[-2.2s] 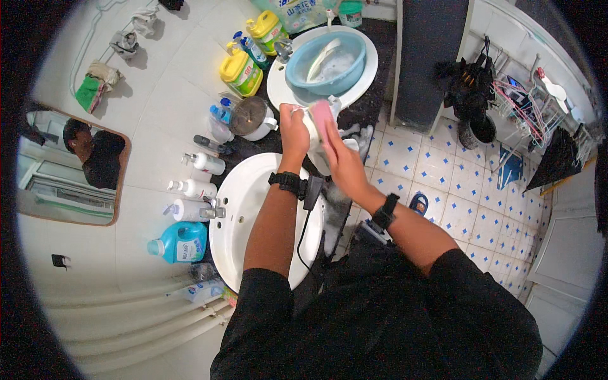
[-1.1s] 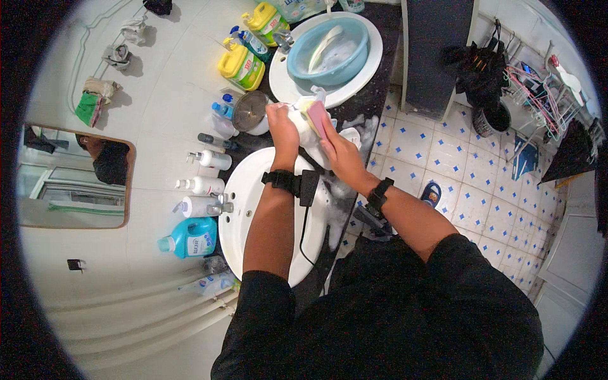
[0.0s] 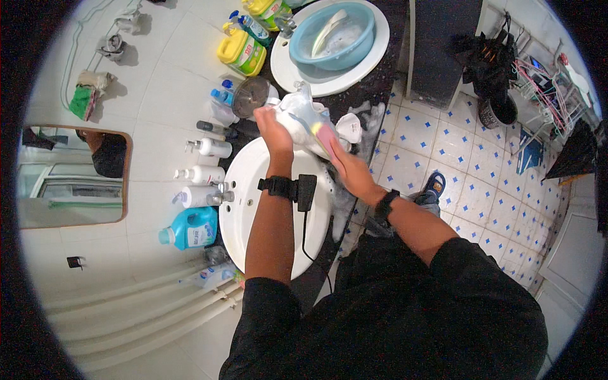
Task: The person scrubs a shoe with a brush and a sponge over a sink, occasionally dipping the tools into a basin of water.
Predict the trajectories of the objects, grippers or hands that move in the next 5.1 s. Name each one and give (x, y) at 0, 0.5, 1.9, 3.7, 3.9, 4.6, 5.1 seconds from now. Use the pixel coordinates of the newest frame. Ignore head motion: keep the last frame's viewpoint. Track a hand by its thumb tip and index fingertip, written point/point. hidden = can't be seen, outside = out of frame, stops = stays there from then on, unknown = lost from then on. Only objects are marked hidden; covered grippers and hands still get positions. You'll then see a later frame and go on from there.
white sneaker: (300, 122) (300, 126) (312, 155) (332, 150) (343, 150) (330, 127) (322, 124)
pink scrub brush with yellow bristles: (333, 151) (316, 125) (325, 146) (351, 119) (357, 112) (373, 54) (351, 46)
left hand: (267, 110)/(272, 109) (272, 108)/(280, 104) (312, 140)/(293, 133) (330, 119)/(316, 110) (338, 119)/(329, 111) (328, 116)/(309, 112) (318, 117)/(300, 113)
right hand: (333, 160)/(333, 135) (318, 138)/(316, 109) (320, 152)/(315, 123) (343, 113)/(335, 97) (348, 109)/(345, 95) (365, 55)/(366, 54) (347, 52)/(354, 43)

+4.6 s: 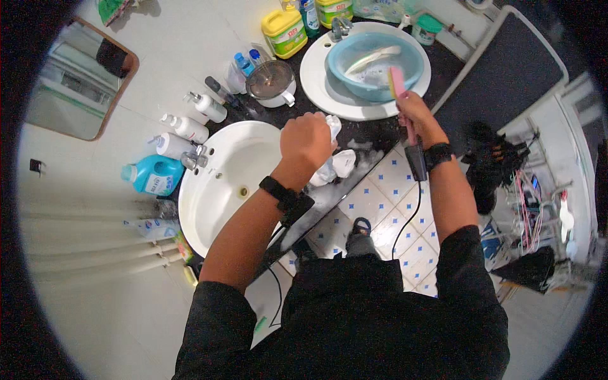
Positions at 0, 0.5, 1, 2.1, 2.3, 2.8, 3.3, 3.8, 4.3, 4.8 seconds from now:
white sneaker: (329, 152) (324, 146) (324, 146) (334, 156) (334, 154) (331, 157) (339, 152) (352, 154) (353, 152) (343, 154)
pink scrub brush with yellow bristles: (403, 103) (387, 81) (393, 79) (408, 98) (400, 96) (376, 119) (362, 150) stops
left hand: (333, 141)/(318, 128) (323, 137)/(309, 125) (324, 138)/(309, 127) (332, 163)/(321, 145) (332, 161)/(321, 146) (331, 159)/(323, 141) (337, 157)/(331, 136) (351, 158)/(342, 141) (351, 157)/(342, 142) (345, 161)/(337, 134)
right hand: (395, 100)/(396, 99) (380, 85)/(390, 80) (396, 80)/(396, 79) (409, 109)/(403, 97) (407, 112)/(400, 98) (381, 131)/(375, 119) (360, 153)/(360, 140) (360, 140)/(356, 132) (362, 140)/(357, 133) (352, 142)/(356, 127)

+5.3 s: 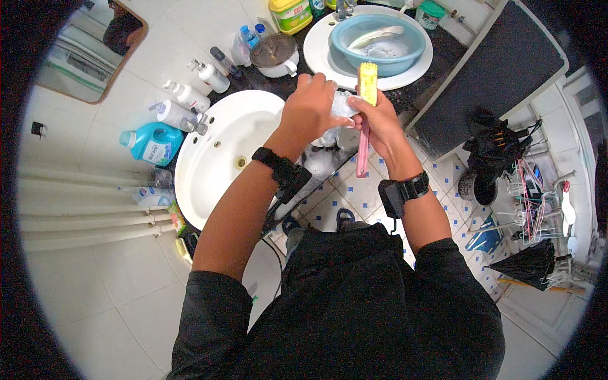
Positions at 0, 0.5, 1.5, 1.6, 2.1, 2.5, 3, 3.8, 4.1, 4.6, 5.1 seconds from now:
white sneaker: (339, 110) (353, 108) (359, 98) (358, 97) (345, 102) (348, 104) (331, 113) (341, 111) (352, 119) (349, 109) (353, 114)
pink scrub brush with yellow bristles: (365, 118) (370, 113) (380, 109) (378, 105) (367, 116) (372, 114) (355, 123) (368, 116) (384, 118) (383, 123) (383, 123)
left hand: (346, 124)/(331, 91) (357, 123)/(346, 96) (356, 104)/(345, 89) (354, 109)/(342, 88) (339, 103)/(333, 90) (341, 100)/(333, 90) (332, 116)/(322, 92) (335, 121)/(331, 95) (344, 109)/(345, 95) (340, 102)/(340, 94) (345, 99)/(346, 94)
right hand: (350, 101)/(356, 91) (360, 96)/(358, 89) (377, 81)/(378, 66) (376, 78)/(376, 62) (356, 98)/(363, 76) (365, 105)/(366, 83) (350, 118)/(352, 95) (365, 105)/(357, 87) (380, 109)/(371, 93) (380, 112)/(369, 99) (382, 110)/(374, 95)

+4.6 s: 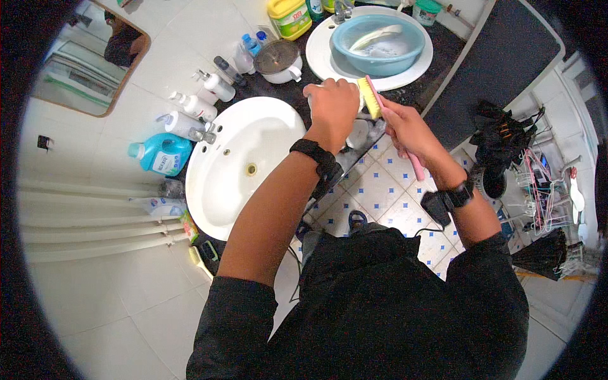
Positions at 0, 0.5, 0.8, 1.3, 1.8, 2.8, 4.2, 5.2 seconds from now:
white sneaker: (355, 110) (360, 114) (360, 103) (368, 106) (335, 106) (346, 104) stops
pink scrub brush with yellow bristles: (389, 122) (390, 122) (388, 121) (385, 103) (382, 105) (371, 117) (375, 100) (390, 97)
left hand: (347, 103)/(346, 96) (351, 100)/(351, 95) (347, 101)/(348, 93) (362, 117)/(356, 98) (339, 113)/(337, 87) (353, 111)/(344, 90) (354, 108)/(347, 97) (363, 101)/(360, 90)
right hand: (387, 110)/(375, 99) (388, 108)/(379, 94) (386, 109)/(376, 96) (386, 97)/(381, 84) (382, 111)/(385, 92) (379, 100)/(370, 99) (382, 86)/(367, 84) (401, 87)/(382, 79)

